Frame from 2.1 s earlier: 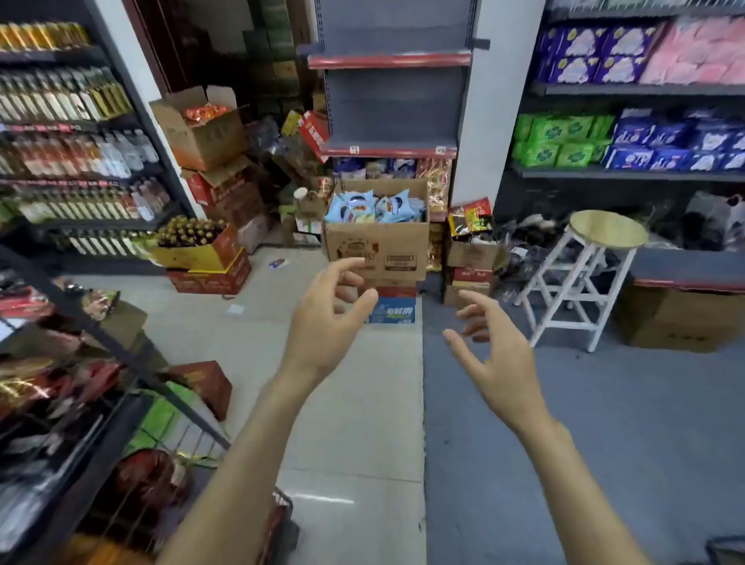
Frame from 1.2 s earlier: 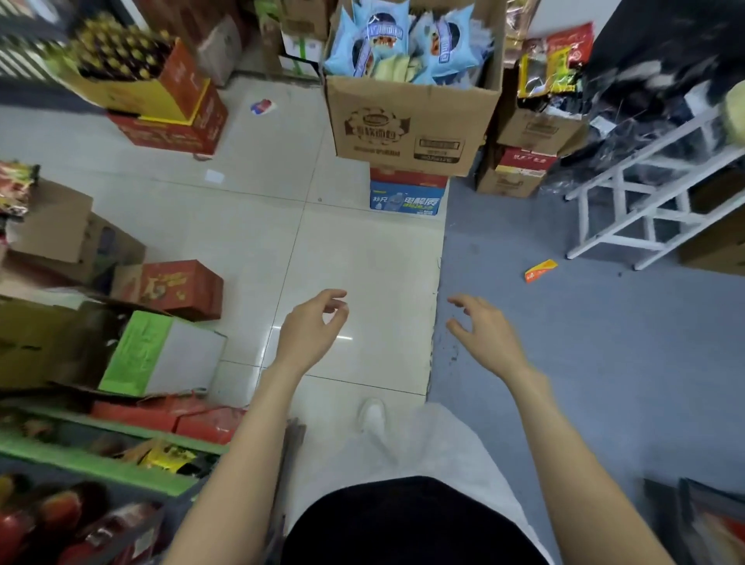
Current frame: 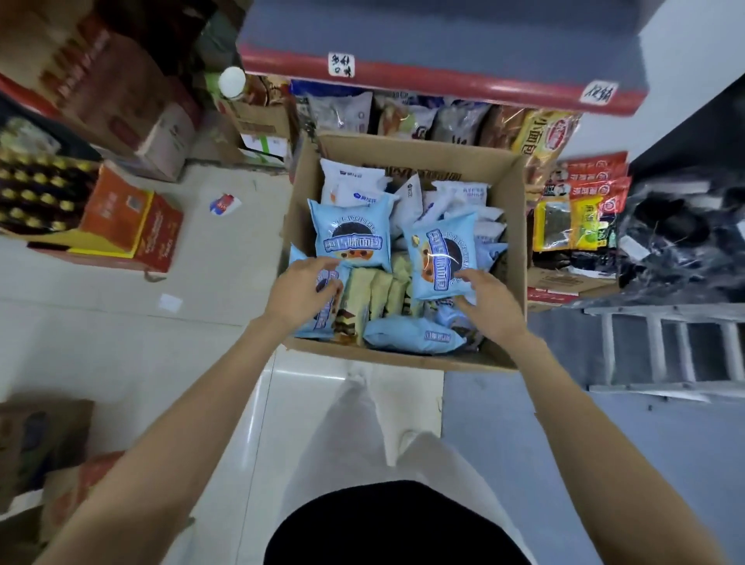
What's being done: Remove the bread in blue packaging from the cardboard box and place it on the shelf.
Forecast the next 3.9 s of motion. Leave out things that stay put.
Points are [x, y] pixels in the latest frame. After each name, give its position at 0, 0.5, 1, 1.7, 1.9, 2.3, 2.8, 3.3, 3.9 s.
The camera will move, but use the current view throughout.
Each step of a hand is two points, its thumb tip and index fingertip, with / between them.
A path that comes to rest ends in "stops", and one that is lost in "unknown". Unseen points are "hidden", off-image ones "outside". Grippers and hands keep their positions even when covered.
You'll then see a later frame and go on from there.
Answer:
light blue bread bag: [353, 233] [359, 231] [363, 234] [373, 184] [375, 121] outside outside outside outside
light blue bread bag: [442, 256] [441, 254] [449, 242] [470, 191] [502, 103] outside hidden outside outside
left hand: [334, 279]/[336, 260] [350, 239]/[343, 195] [348, 249]/[347, 206] [358, 162]/[350, 150] [353, 76]/[347, 75] outside unknown
right hand: [455, 296]/[456, 274] [435, 267]/[479, 243] [443, 255]/[471, 250] [478, 214]/[513, 207] [522, 129]/[558, 112] outside unknown

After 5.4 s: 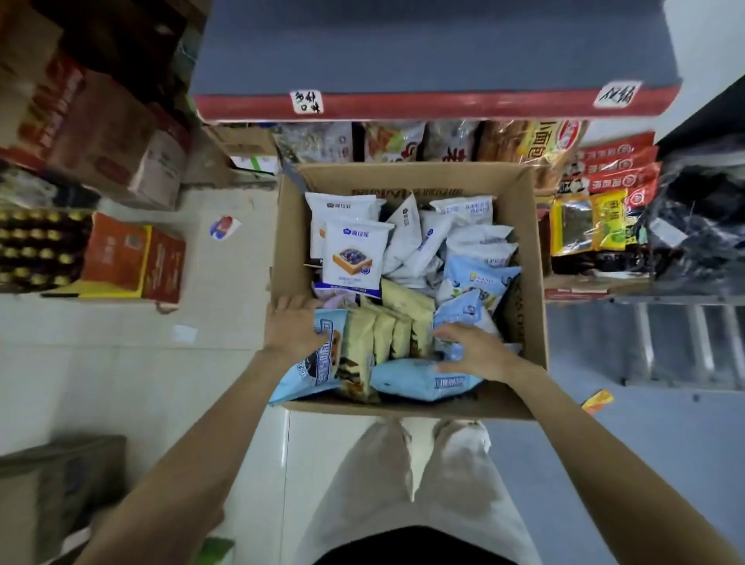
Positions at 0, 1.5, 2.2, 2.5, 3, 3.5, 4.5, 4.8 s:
light blue bread bag: [314, 359] [318, 203] hidden hidden hidden hidden outside outside
light blue bread bag: [421, 379] [504, 221] hidden hidden hidden hidden hidden hidden
left hand: [329, 330]/[320, 302] [314, 230]/[260, 199] unknown
right hand: [430, 365]/[430, 333] [528, 200]/[593, 124] unknown

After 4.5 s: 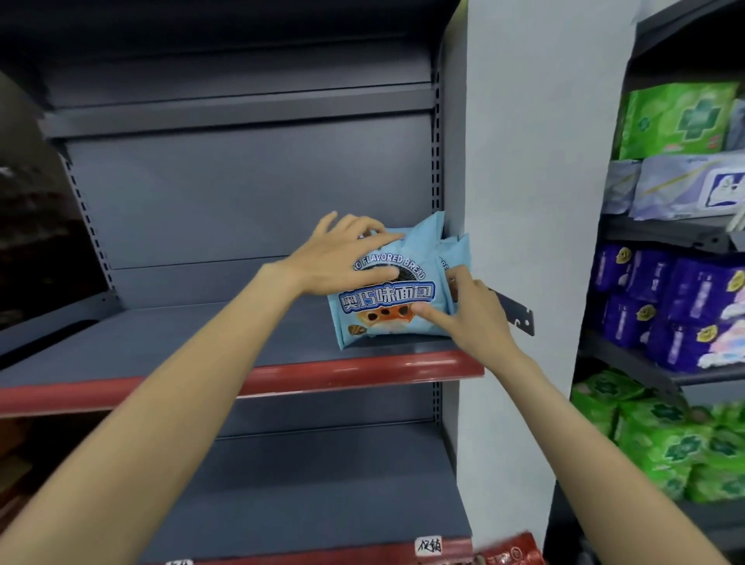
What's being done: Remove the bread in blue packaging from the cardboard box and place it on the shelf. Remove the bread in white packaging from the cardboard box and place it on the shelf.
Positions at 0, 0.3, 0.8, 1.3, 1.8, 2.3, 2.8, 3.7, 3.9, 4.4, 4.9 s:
light blue bread bag: [390, 291] [397, 294] [395, 301] [406, 296] stops
white chocolate bread bag: outside outside outside outside outside outside outside outside outside outside [46, 337]
left hand: [393, 268]/[401, 230] [417, 273]/[407, 234] [405, 257]/[406, 233] [342, 270]/[350, 257] outside outside outside outside outside outside outside
right hand: [409, 303]/[440, 284] [417, 306]/[447, 287] [428, 311]/[449, 282] [416, 311]/[430, 272] outside outside outside outside outside [166, 547]/[190, 517] [163, 256]/[176, 249]

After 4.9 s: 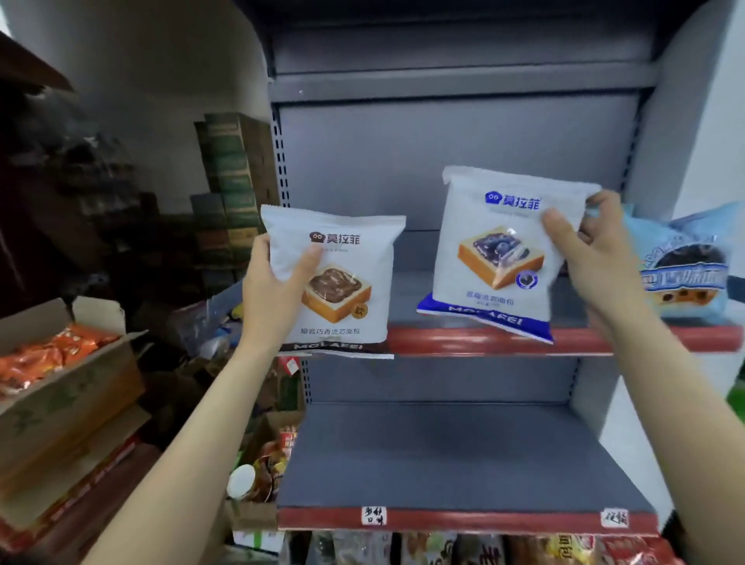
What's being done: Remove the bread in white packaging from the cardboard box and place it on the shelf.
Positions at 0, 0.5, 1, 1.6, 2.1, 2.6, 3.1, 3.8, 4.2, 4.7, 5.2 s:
white blueberry bread bag: [503, 253] [484, 222] [500, 225] [508, 205] stops
white chocolate bread bag: [333, 283] [400, 250] [429, 251] [477, 259] [486, 257] stops
white chocolate bread bag: outside outside outside outside outside outside outside outside outside [373, 560] [344, 364]
white chocolate bread bag: outside outside outside outside outside outside outside outside outside outside [527, 405]
left hand: [316, 246]/[298, 241] [397, 213]/[379, 210] [415, 215]/[408, 215] [463, 229]/[448, 233] [464, 236]/[459, 209] [406, 458]/[410, 457] outside outside outside outside/[344, 556] [321, 379]/[316, 362]
right hand: [546, 206]/[568, 200] [496, 202]/[508, 199] [500, 216]/[515, 209] [492, 240]/[526, 217] [485, 258]/[490, 222] [442, 486]/[439, 478] outside outside outside outside [563, 330]/[560, 349]

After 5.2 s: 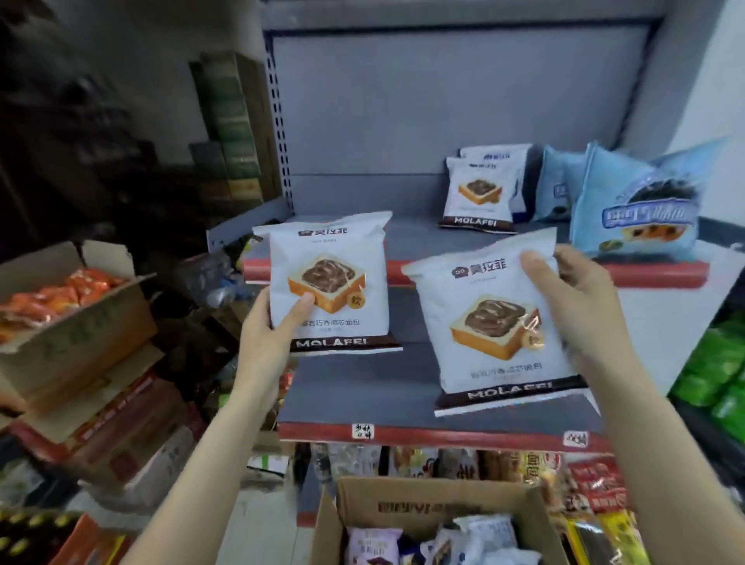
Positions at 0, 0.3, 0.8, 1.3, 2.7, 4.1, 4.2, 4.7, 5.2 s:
white chocolate bread bag: [329, 284] [340, 199] [379, 183] [450, 192] hidden hidden hidden hidden hidden
white chocolate bread bag: [495, 326] [496, 165] [480, 192] [508, 185] hidden hidden hidden hidden hidden
white blueberry bread bag: [452, 534] [452, 534] [452, 534] [452, 534] [452, 534] outside outside outside [397, 527]
left hand: [307, 293]/[303, 280] [321, 208]/[310, 197] [363, 185]/[346, 168] [440, 193]/[427, 187] [382, 554]/[386, 541] [433, 562]/[432, 541] [439, 559]/[426, 545] outside/[445, 562] [369, 476]/[367, 495]
right hand: [523, 250]/[523, 270] [546, 113]/[546, 131] [505, 162]/[512, 163] [522, 179]/[538, 149] outside outside outside outside [557, 553]/[553, 541]

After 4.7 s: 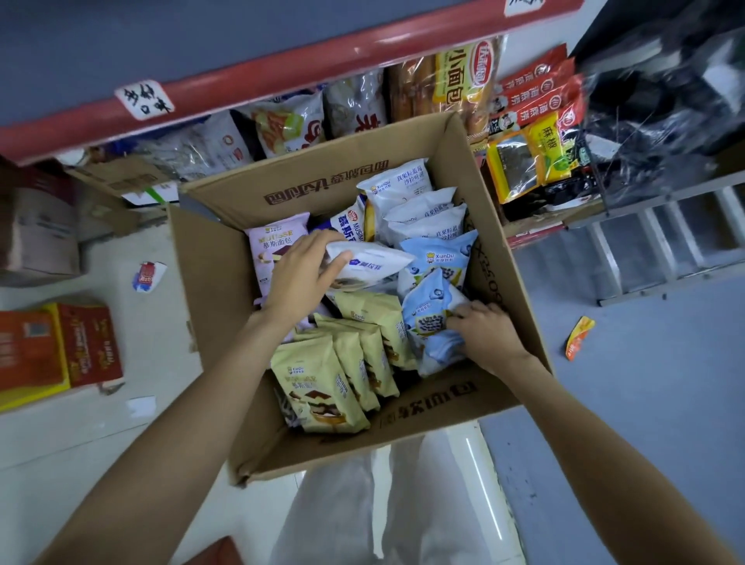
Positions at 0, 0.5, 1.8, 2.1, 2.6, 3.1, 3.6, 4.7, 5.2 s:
white blueberry bread bag: [364, 266] [220, 239] hidden hidden hidden hidden hidden hidden hidden
blue and white toast bag: [445, 348] [432, 231] hidden hidden hidden hidden hidden hidden hidden
left hand: [348, 250]/[340, 241] [84, 181]/[110, 216] unknown
right hand: [458, 334]/[449, 315] [469, 197]/[465, 180] unknown

